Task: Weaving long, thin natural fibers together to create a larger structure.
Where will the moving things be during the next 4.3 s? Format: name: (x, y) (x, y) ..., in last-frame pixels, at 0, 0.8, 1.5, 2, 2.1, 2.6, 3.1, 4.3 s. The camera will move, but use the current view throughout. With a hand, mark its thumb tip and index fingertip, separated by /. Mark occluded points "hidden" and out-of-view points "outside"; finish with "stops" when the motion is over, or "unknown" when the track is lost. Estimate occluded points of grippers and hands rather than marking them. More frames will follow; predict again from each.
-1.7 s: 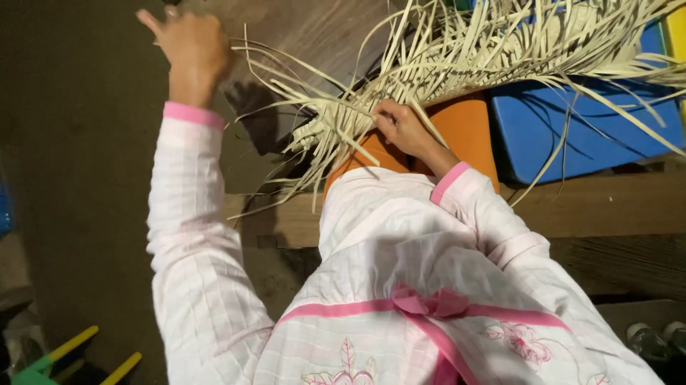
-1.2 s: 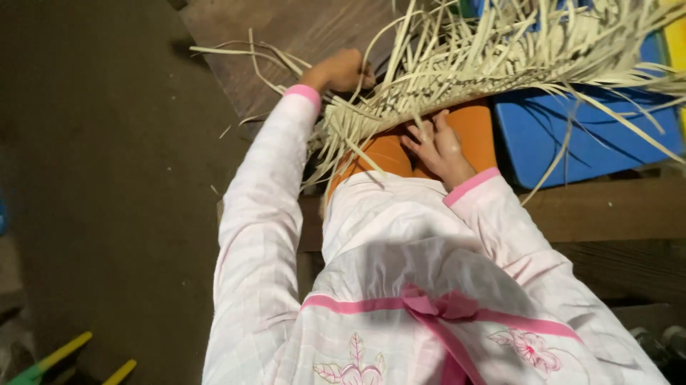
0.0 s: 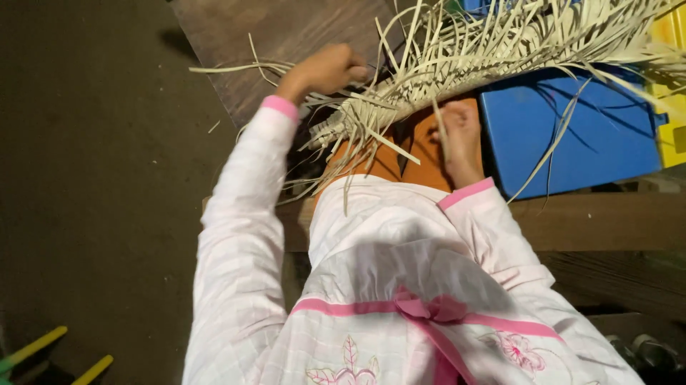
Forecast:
left hand: (367, 72)/(347, 81) (333, 92)/(341, 99) (360, 96)/(345, 105) (357, 95)/(347, 103) (360, 93)/(347, 102) (359, 96)/(347, 107) (359, 106)/(358, 112) (360, 99)/(352, 111)
right hand: (445, 110)/(445, 106) (364, 85)/(366, 86) (355, 114)/(353, 109) (360, 110)/(358, 117) (360, 114)/(358, 122) (364, 112)/(360, 114) (363, 113)/(361, 115) (377, 85)/(375, 89)

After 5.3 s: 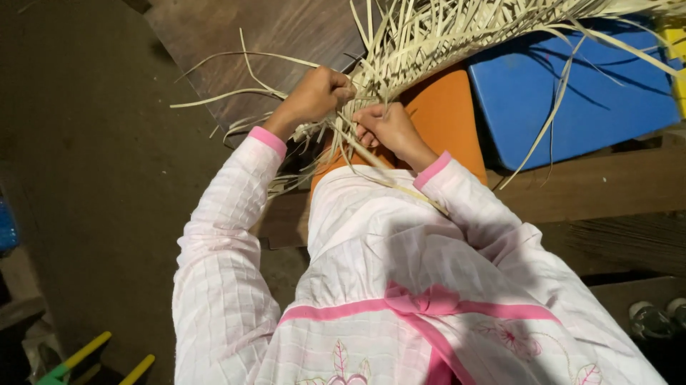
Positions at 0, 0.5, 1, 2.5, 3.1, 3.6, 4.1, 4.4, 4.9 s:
left hand: (355, 91)/(335, 102) (355, 106)/(350, 110) (351, 98)/(344, 102) (361, 97)/(354, 107) (349, 99)/(349, 113) (353, 99)/(345, 105) (363, 101)/(350, 112) (363, 99)/(363, 104) (359, 88)/(361, 91)
right hand: (357, 117)/(350, 121) (362, 95)/(359, 104) (362, 90)/(360, 87) (361, 113)/(361, 112) (385, 83)/(378, 80) (370, 89)/(368, 92) (360, 120)/(357, 110) (364, 109)/(363, 96) (370, 83)/(377, 65)

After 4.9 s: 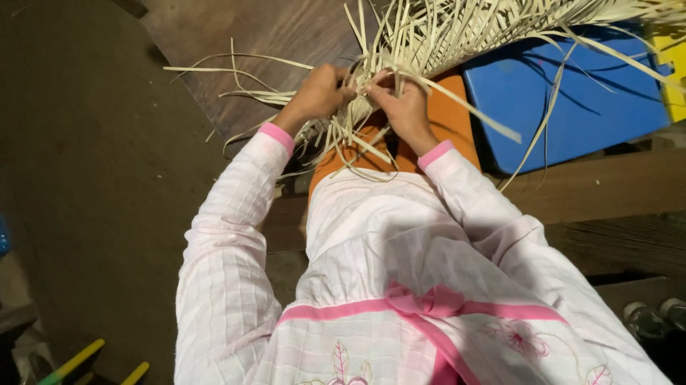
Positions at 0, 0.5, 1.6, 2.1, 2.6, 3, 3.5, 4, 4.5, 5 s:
left hand: (357, 93)/(359, 96) (354, 89)/(353, 94) (354, 95)/(343, 99) (355, 100)/(346, 106) (355, 99)/(350, 109) (357, 97)/(351, 108) (354, 113)/(352, 110) (356, 96)/(353, 109) (360, 100)/(349, 104) (364, 100)/(360, 111)
right hand: (368, 88)/(374, 70) (371, 86)/(380, 84) (360, 88)/(363, 92) (357, 77)/(360, 71) (361, 94)/(364, 96) (353, 119)/(356, 114) (358, 131)/(360, 124) (356, 125)/(358, 118) (364, 125)/(360, 134) (365, 115)/(366, 118)

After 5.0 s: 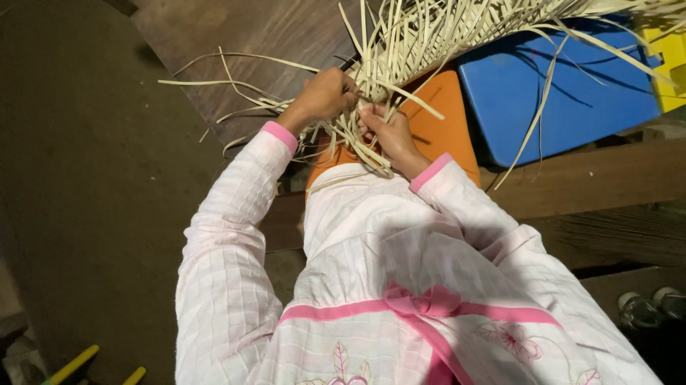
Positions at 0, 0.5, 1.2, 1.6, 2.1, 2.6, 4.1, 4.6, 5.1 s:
right hand: (360, 112)/(362, 115) (376, 58)/(385, 66) (362, 96)/(368, 97) (359, 110)/(359, 106) (361, 124)/(355, 130) (363, 116)/(364, 116) (373, 86)/(372, 85) (365, 99)/(365, 102) (365, 99)/(366, 102)

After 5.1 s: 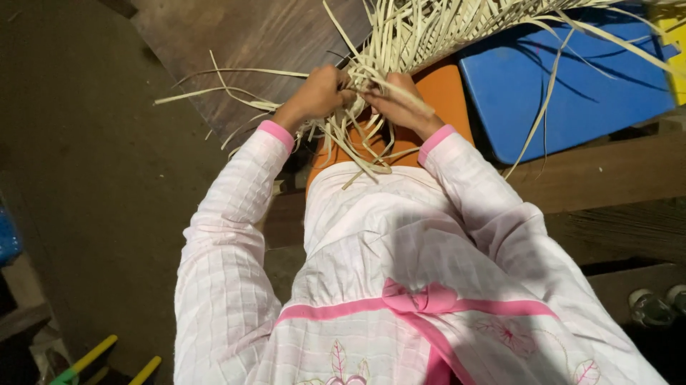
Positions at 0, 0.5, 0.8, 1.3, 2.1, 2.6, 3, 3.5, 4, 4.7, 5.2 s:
left hand: (352, 98)/(352, 103) (351, 99)/(349, 106) (364, 107)/(349, 115) (367, 105)/(350, 108) (357, 102)/(352, 107) (362, 96)/(362, 106) (359, 91)/(359, 100) (363, 93)/(350, 97) (367, 87)/(373, 93) (392, 76)/(376, 73) outside/(327, 1)
right hand: (365, 96)/(365, 99) (368, 80)/(375, 76) (357, 118)/(362, 112) (365, 112)/(365, 113) (378, 86)/(379, 83) (373, 86)/(380, 66) (370, 108)/(368, 108) (377, 125)/(365, 122) (523, 222)/(420, 187) (365, 128)/(347, 124) (377, 132)/(364, 128)

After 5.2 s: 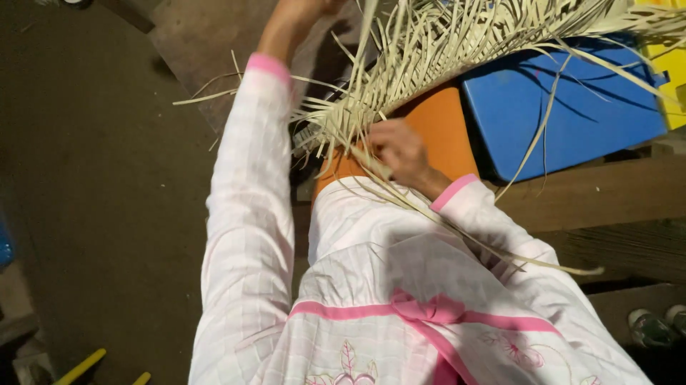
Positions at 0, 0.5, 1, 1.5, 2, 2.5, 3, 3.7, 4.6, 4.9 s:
partly woven pale palm-fiber panel: (458, 41) (453, 44) (452, 44) (449, 44) (454, 43) (442, 54) stops
left hand: (327, 15)/(338, 18) (353, 93)/(359, 98) (349, 97)/(350, 104) (307, 65)/(308, 62) (348, 90)/(347, 97) (350, 130)/(371, 127) (161, 51)/(129, 30) (380, 114)/(371, 113) (329, 100)/(322, 106) (333, 97)/(326, 107)
right hand: (382, 141)/(370, 136) (387, 105)/(379, 102) (380, 108)/(378, 112) (381, 105)/(381, 111) (404, 115)/(402, 115) (386, 122)/(381, 105) (384, 110)/(380, 105) (385, 116)/(379, 111) (374, 107)/(375, 112) (367, 104)/(367, 102)

